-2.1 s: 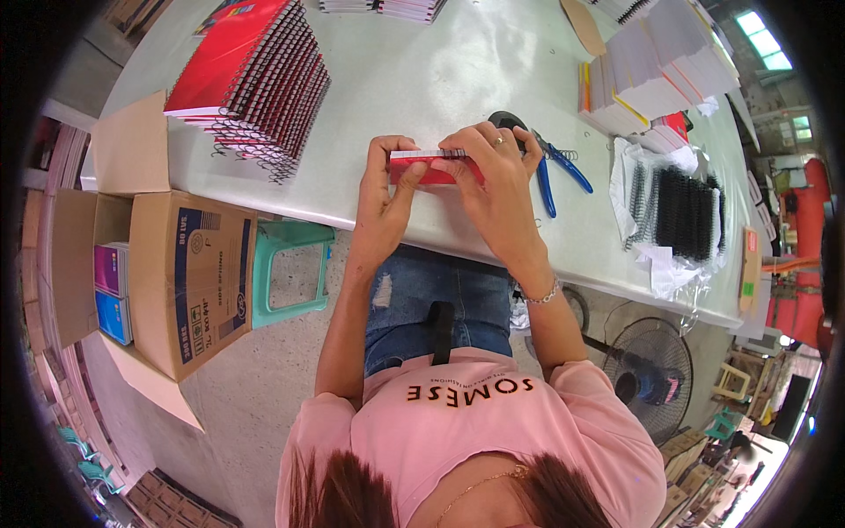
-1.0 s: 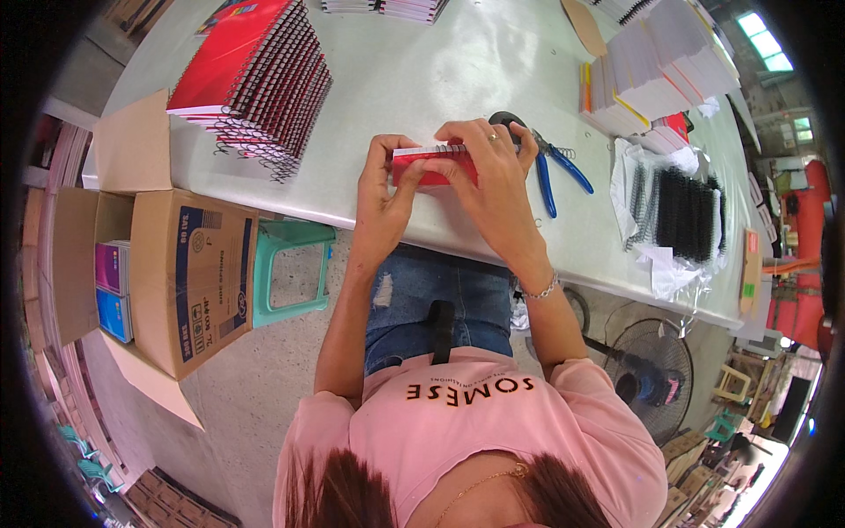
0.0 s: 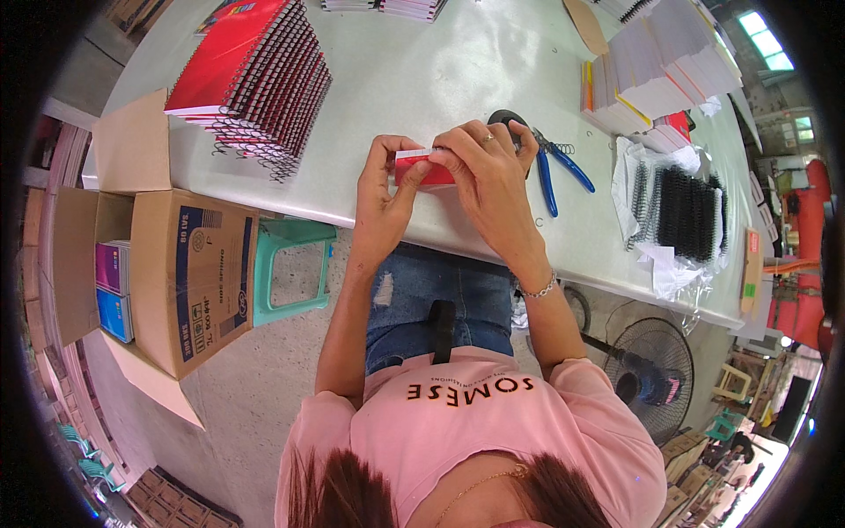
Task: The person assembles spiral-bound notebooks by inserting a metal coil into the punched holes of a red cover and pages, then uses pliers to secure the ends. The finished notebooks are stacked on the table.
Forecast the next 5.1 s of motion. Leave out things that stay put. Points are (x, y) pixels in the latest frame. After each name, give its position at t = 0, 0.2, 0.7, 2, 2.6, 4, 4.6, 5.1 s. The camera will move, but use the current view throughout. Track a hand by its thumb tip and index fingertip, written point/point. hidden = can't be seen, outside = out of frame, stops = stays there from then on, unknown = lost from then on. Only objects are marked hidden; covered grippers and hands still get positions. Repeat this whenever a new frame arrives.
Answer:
red notebook: (441, 169) (441, 167) (440, 169) (449, 180) (464, 192) (463, 196) (471, 173) (469, 173)
black spiral coil: (502, 149) (501, 147) (501, 149) (482, 175) (496, 187) (492, 192) (488, 155) (490, 157)
black rounded tool: (506, 121) (506, 121) (506, 121) (503, 145) (489, 154) (456, 152) (535, 114) (549, 137)
blue-handled pliers: (554, 164) (554, 164) (554, 164) (554, 164) (554, 164) (554, 164) (554, 164) (588, 162)
right hand: (441, 156)/(441, 149) (441, 154)/(441, 146) (442, 153)/(440, 146) (501, 147)/(493, 127) (530, 153)/(478, 142) (475, 153)/(460, 149) (530, 129)/(544, 107) (582, 162)/(606, 142)

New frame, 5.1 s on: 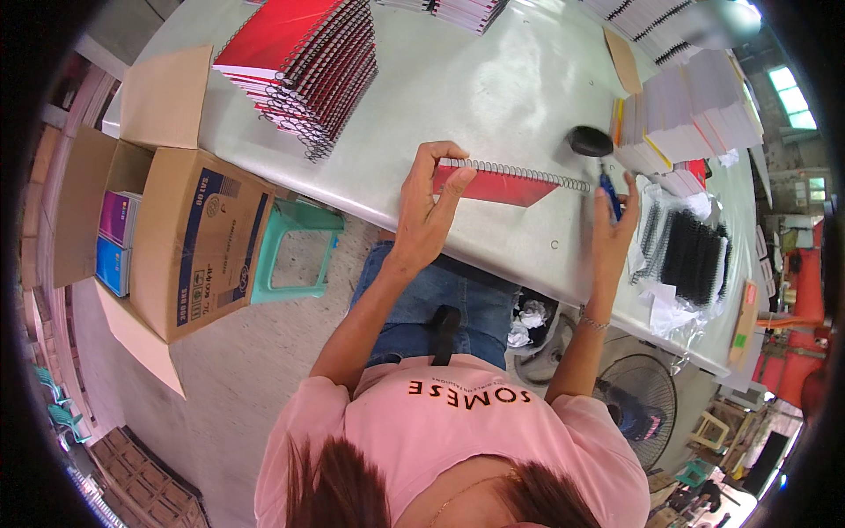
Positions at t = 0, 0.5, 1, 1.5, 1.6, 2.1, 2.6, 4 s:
red notebook: (496, 185) (496, 186) (506, 181) (505, 184) (503, 183) (493, 179) (377, 41) (302, 10)
black spiral coil: (519, 173) (494, 161) (499, 157) (496, 161) (497, 158) (492, 150) outside (314, 20)
blue-handled pliers: (609, 193) (573, 200) (502, 210) (482, 226) (478, 228) (478, 242) (627, 207) (606, 210)
left hand: (469, 166)/(459, 157) (463, 170)/(446, 174) (464, 178)/(462, 165) (455, 188)/(460, 167) (452, 189)/(458, 164) (445, 188)/(447, 165) (294, 55)/(274, 31) (319, 71)/outside
right hand: (600, 192)/(625, 177) (547, 213)/(565, 179) (475, 227)/(501, 184) (461, 245)/(487, 197) (460, 246)/(484, 199) (484, 228)/(463, 229) (605, 207)/(619, 195) (590, 211)/(604, 196)

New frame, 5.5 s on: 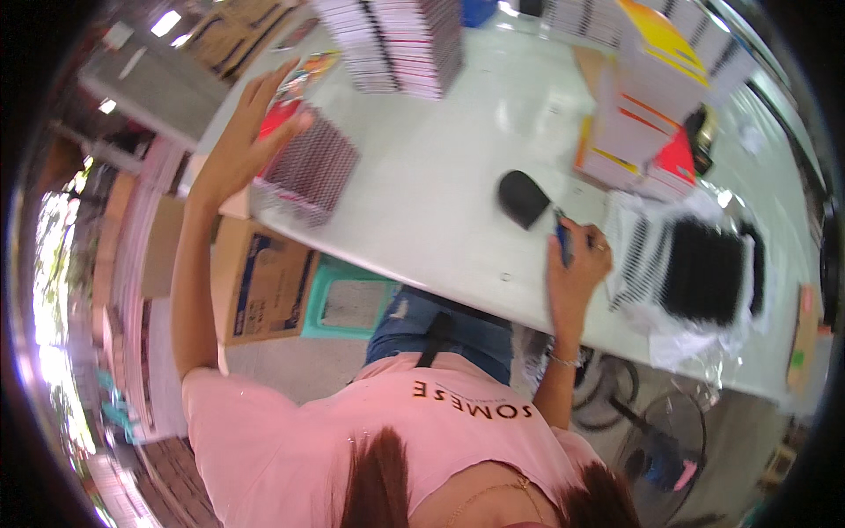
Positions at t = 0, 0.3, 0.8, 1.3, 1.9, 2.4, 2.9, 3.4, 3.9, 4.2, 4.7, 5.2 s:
red notebook: hidden (679, 152) (679, 152) (701, 208) (452, 218) (411, 219) (413, 220) (413, 217) stops
black spiral coil: hidden hidden hidden hidden hidden hidden hidden hidden (678, 243) (666, 243) (503, 235) (504, 237)
left hand: (308, 124)/(294, 68) (387, 216)/(388, 173) (417, 248)/(426, 233) (486, 248)/(499, 222) (426, 219)/(440, 206) (453, 248)/(433, 223) (464, 243)/(441, 223) (464, 239)/(441, 222) (466, 237)/(443, 218) stops
right hand: (553, 243)/(566, 224) (562, 241)/(570, 228) (700, 180)/(703, 180) (703, 249)/(703, 246) (684, 239)/(699, 234) (681, 239)/(692, 224) (688, 236)/(697, 219) (702, 238)/(707, 219) (681, 225)/(692, 204) (662, 221)/(667, 207) (480, 235)/(480, 220) (479, 242)/(482, 227)

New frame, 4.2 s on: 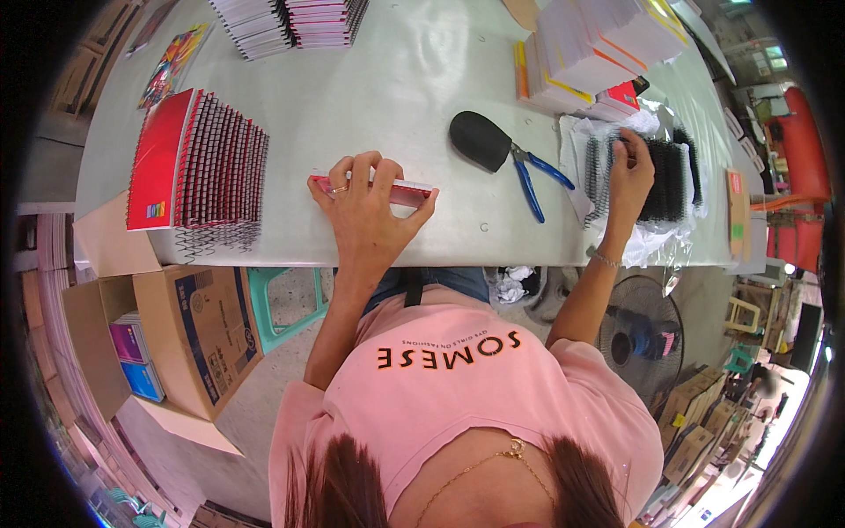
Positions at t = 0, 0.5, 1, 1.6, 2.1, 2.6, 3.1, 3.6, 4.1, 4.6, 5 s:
black spiral coil: (621, 161) (476, 186) (477, 188) (478, 193) (480, 185) (476, 192) stops
right hand: (614, 142)/(617, 128) (449, 192)/(444, 174) (449, 200)/(449, 182) (450, 200)/(449, 186) (457, 189)/(454, 174) (446, 197)/(446, 182) (444, 197)/(442, 184) (441, 193)/(440, 183) (432, 195)/(439, 182) (429, 193)/(431, 187) (427, 192)/(430, 184)

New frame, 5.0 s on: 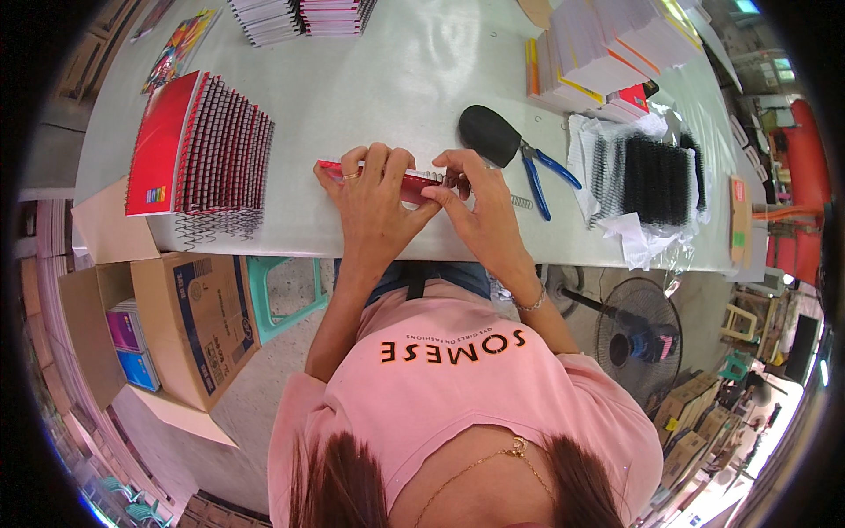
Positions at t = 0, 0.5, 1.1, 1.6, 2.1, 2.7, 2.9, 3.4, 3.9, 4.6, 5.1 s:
black spiral coil: (481, 190) (478, 190) (477, 189) (473, 181) (472, 184) (469, 177) (470, 178) (466, 182) (465, 181) (462, 181) (468, 176)
left hand: (432, 192)/(408, 169) (433, 192)/(409, 168) (434, 191)/(409, 169) (428, 188)/(405, 167) (408, 191)/(389, 173) stops
right hand: (434, 185)/(438, 177) (433, 191)/(438, 173) (436, 186)/(436, 176) (425, 183)/(427, 172) stops

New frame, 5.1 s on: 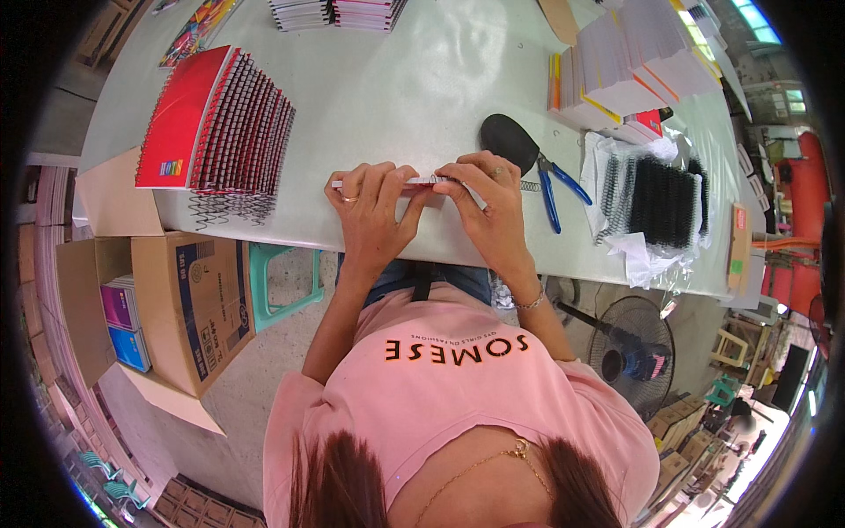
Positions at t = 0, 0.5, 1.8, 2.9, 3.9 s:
black rounded tool: (510, 143) (510, 143) (491, 149) (491, 172) (493, 174)
red notebook: (396, 185) (399, 185) (395, 190) (411, 194) (409, 195)
black spiral coil: (487, 182) (483, 185) (484, 234) (487, 232) (474, 230)
left hand: (421, 193)/(409, 176) (419, 201)/(405, 175) (417, 210)/(381, 167) (423, 207)/(391, 167) (424, 209)/(385, 163)
right hand: (440, 189)/(444, 173) (432, 195)/(438, 186) (496, 157)/(497, 142) (496, 205)/(517, 175) (472, 210)/(496, 159)

